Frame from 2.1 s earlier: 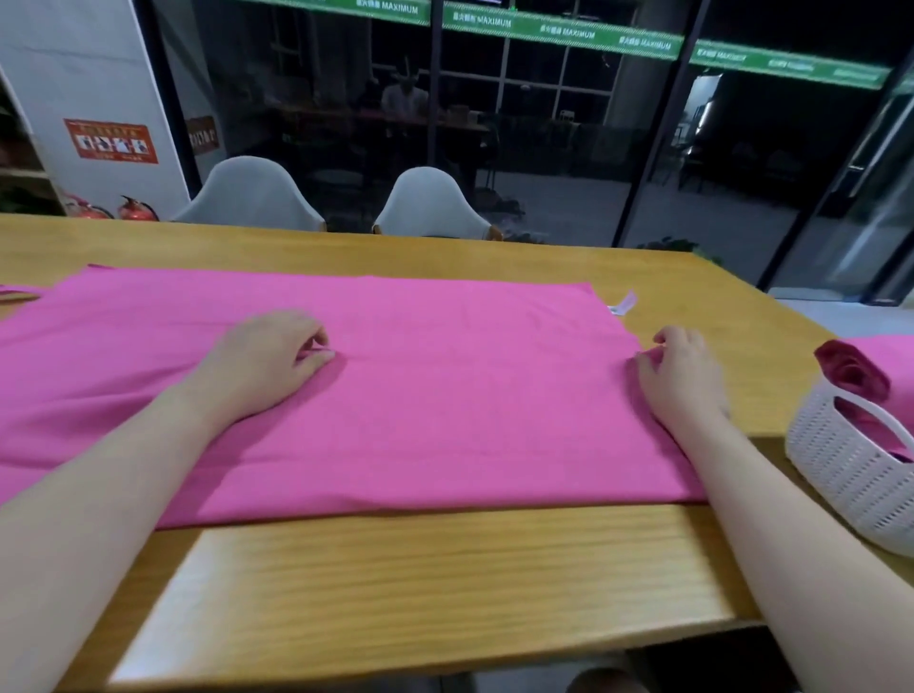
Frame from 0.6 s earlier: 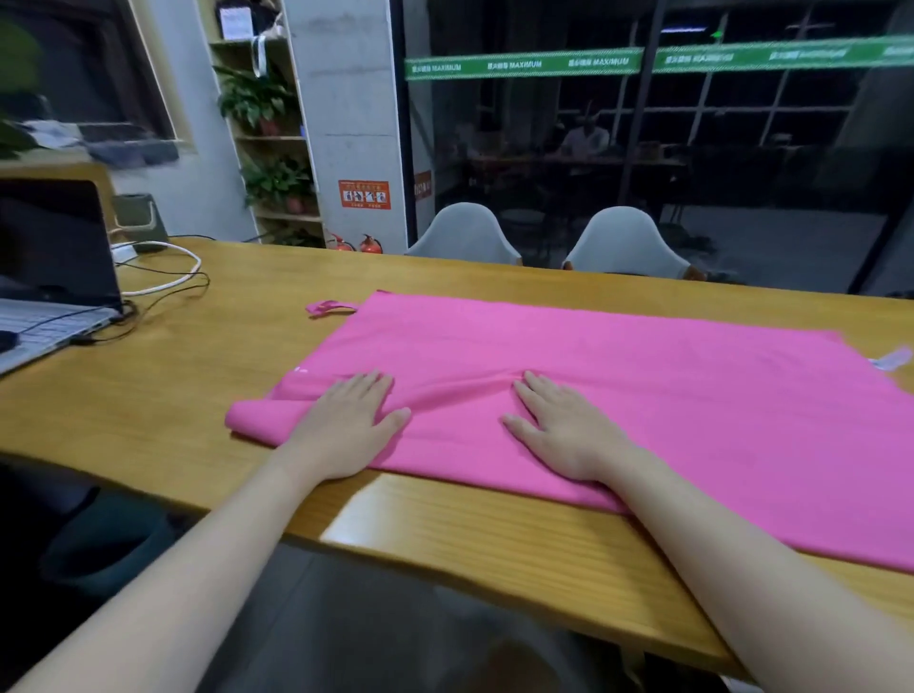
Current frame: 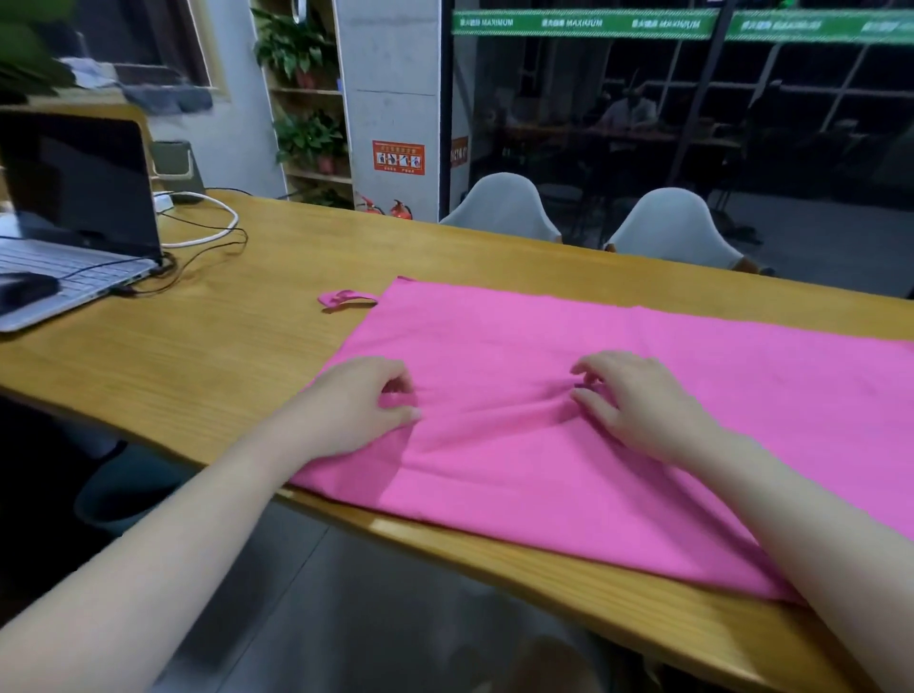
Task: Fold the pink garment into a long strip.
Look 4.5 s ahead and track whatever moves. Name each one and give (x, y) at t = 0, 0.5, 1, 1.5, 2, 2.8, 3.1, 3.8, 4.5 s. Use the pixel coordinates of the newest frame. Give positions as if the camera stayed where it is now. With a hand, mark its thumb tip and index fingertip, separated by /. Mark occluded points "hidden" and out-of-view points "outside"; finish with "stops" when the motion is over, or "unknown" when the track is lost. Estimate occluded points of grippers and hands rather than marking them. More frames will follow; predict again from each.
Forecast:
pink cloth garment: (643, 421) (630, 408) (635, 404) (660, 402) (648, 400) (644, 398) (646, 400) (640, 403) (638, 396)
left hand: (417, 414)/(409, 403) (412, 342)/(401, 341) (400, 346)/(384, 346) (365, 366)/(376, 343) (365, 332)/(372, 320) (354, 317)/(352, 306) (367, 338)/(369, 317) (373, 324)/(357, 336) (390, 264)/(383, 279)
right hand: (576, 394)/(577, 384) (575, 370)/(587, 377) (561, 376)/(575, 377) (565, 372)/(581, 376) (565, 372)/(580, 377) (568, 374)/(579, 379) (570, 370)/(592, 376) (597, 370)/(638, 390) (632, 298)/(654, 316)

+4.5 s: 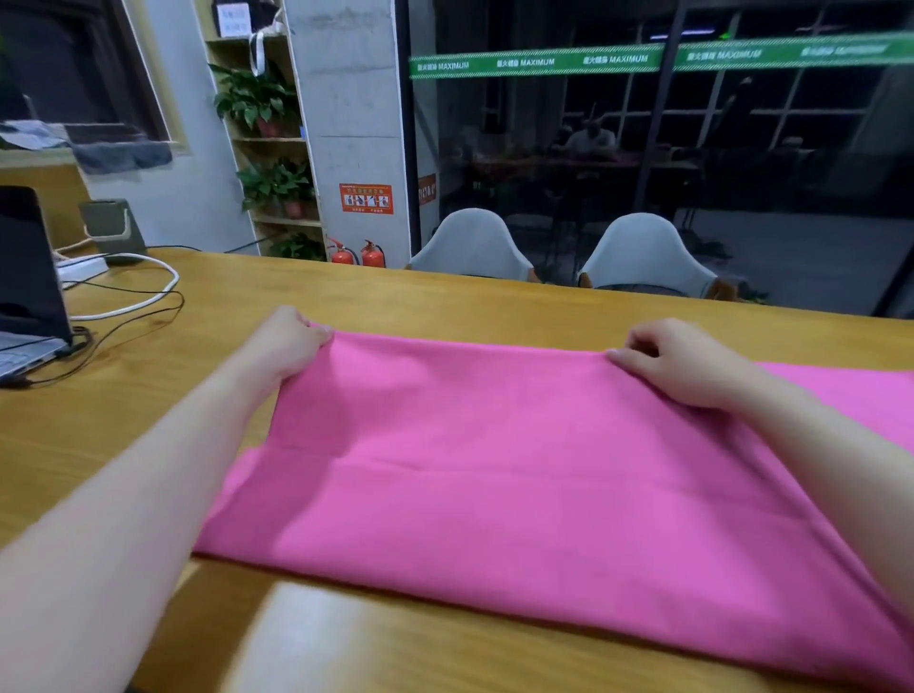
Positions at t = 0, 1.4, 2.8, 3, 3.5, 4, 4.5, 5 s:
pink cloth garment: (628, 472) (664, 517) (652, 498) (665, 490) (667, 493) (677, 502) (669, 513) (612, 512)
left hand: (331, 330)/(323, 348) (327, 340)/(321, 344) (335, 354)/(313, 336) (425, 351)/(418, 329) (407, 400)/(384, 363) (527, 442)/(523, 430) (292, 490)/(274, 447) (714, 598)/(674, 507)
right hand: (609, 353)/(636, 373) (610, 379)/(632, 396) (585, 379)/(605, 387) (586, 378)/(604, 387) (586, 379)/(605, 389) (590, 437)/(586, 429) (608, 498)/(594, 445) (779, 567)/(758, 507)

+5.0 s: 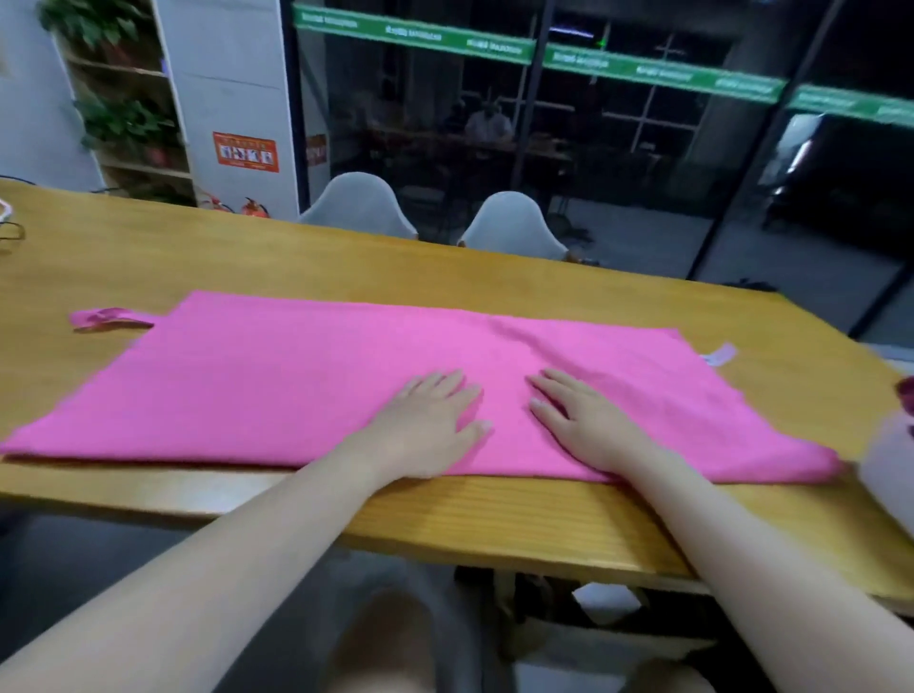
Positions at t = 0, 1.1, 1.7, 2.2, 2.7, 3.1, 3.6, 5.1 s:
pink cloth garment: (436, 383) (468, 419) (476, 420) (495, 430) (494, 428) (485, 423) (478, 416) (472, 400)
left hand: (486, 419)/(475, 376) (564, 355)/(538, 368) (559, 377)/(558, 373) (562, 337)/(558, 344) (552, 336)/(549, 344) (549, 337)/(544, 337) (614, 399)/(627, 367) (604, 413)/(605, 389)
right hand: (532, 405)/(531, 377) (683, 398)/(697, 423) (677, 438)/(694, 437) (713, 360)/(724, 381) (689, 349)/(711, 370) (685, 352)/(709, 369) (691, 344)/(715, 365) (736, 505)/(736, 454)

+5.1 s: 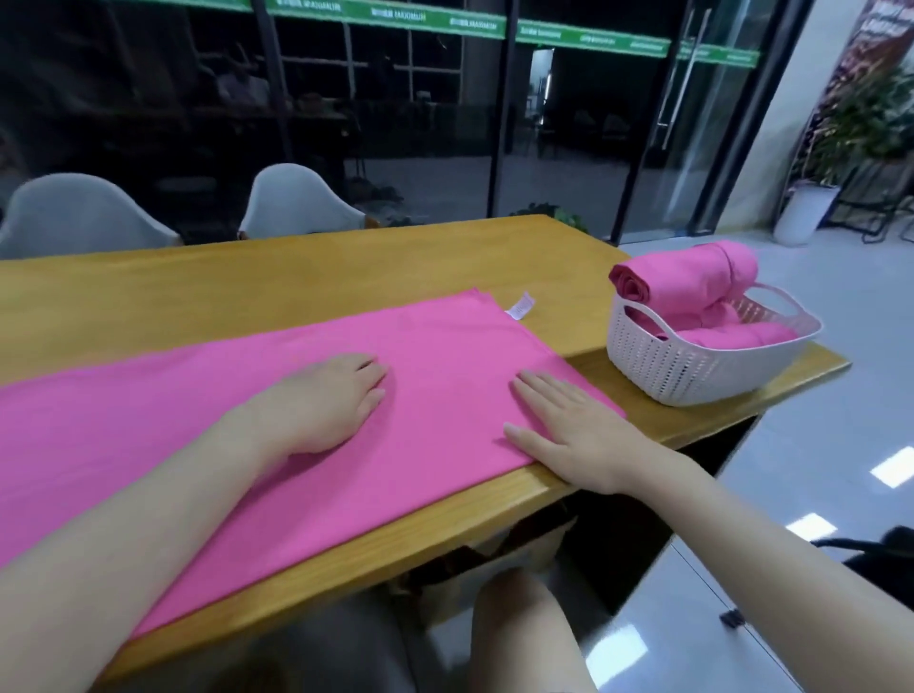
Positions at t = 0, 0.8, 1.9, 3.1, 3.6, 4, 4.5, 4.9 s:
pink cloth garment: (228, 436) (192, 508) (237, 406) (226, 402) (220, 399) (210, 407) (225, 404) (254, 424)
left hand: (389, 388)/(390, 360) (398, 564)/(393, 493) (299, 330)/(261, 348) (284, 330)/(267, 344) (288, 336)/(271, 350) (286, 338)/(272, 351) (154, 373)/(111, 394) (59, 466)/(2, 470)
right hand: (510, 433)/(513, 378) (540, 508)/(516, 438) (509, 299)/(512, 310) (490, 302)/(491, 301) (327, 387)/(320, 355) (446, 336)/(452, 309) (268, 378)/(269, 346) (290, 406)/(282, 366)

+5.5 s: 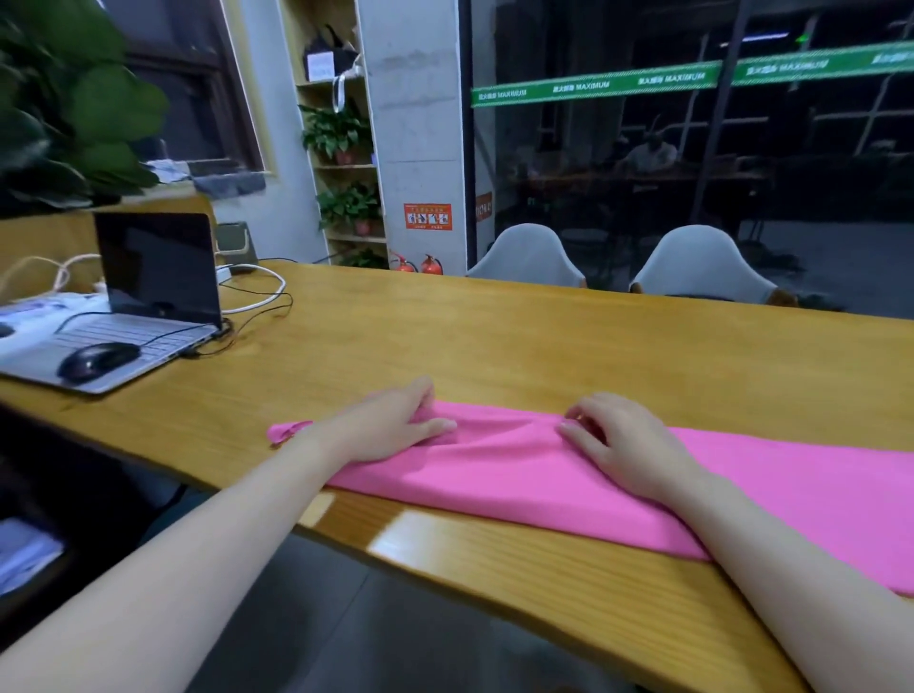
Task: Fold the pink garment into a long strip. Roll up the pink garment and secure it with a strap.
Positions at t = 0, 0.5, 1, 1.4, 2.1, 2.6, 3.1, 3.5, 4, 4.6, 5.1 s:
pink cloth garment: (678, 483) (653, 482) (668, 482) (686, 482) (719, 484) (668, 396) (677, 378) (724, 406) (679, 405) (672, 357) (708, 376)
left hand: (453, 426)/(420, 416) (440, 407)/(420, 410) (461, 405)/(469, 405) (478, 451)/(476, 410) (616, 493)/(565, 466) (630, 377)/(601, 345) (628, 354)/(614, 341) (696, 388)/(670, 393) (676, 396)/(625, 368) (662, 329)/(637, 326) (700, 458)/(699, 426)
right hand: (559, 424)/(570, 427) (585, 413)/(596, 422) (590, 418)/(588, 408) (610, 415)/(590, 407) (670, 460)/(659, 461) (688, 422)/(667, 383) (709, 390)/(701, 371) (797, 463)/(787, 428) (719, 508)/(715, 444) (654, 373)/(671, 358) (770, 469)/(770, 468)

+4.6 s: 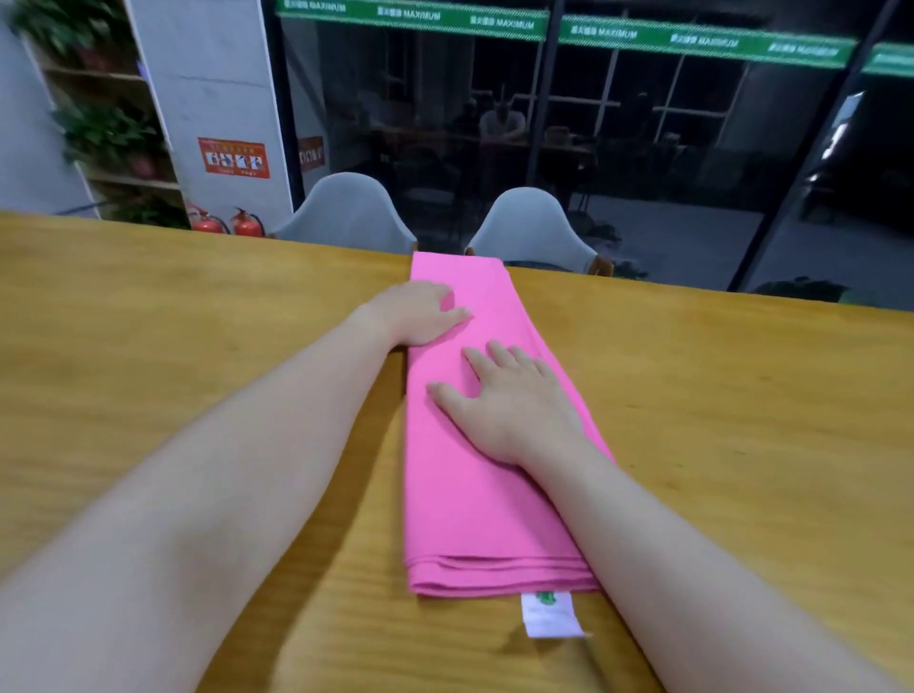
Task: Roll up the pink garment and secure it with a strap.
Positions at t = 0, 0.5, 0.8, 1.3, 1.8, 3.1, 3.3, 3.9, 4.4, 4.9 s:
pink cloth garment: (474, 350) (484, 409) (497, 452) (478, 424) (477, 420) (481, 421) (482, 418) (483, 404) (486, 425) (479, 405)
left hand: (464, 312)/(439, 307) (468, 560)/(480, 483) (475, 666)/(477, 580) (453, 503)/(479, 476) (438, 512)/(458, 519) (454, 524)/(417, 509) (446, 497)/(424, 504) (447, 443)/(435, 453) (447, 471)/(453, 471) (441, 470)/(436, 470)
right hand: (439, 384)/(469, 354) (569, 566)/(572, 546) (585, 619)/(583, 591) (574, 527)/(577, 520) (586, 536)/(560, 514) (581, 485)/(572, 472) (584, 494)/(594, 494) (588, 446)/(612, 488) (609, 509)/(587, 483) (576, 456)/(571, 469)

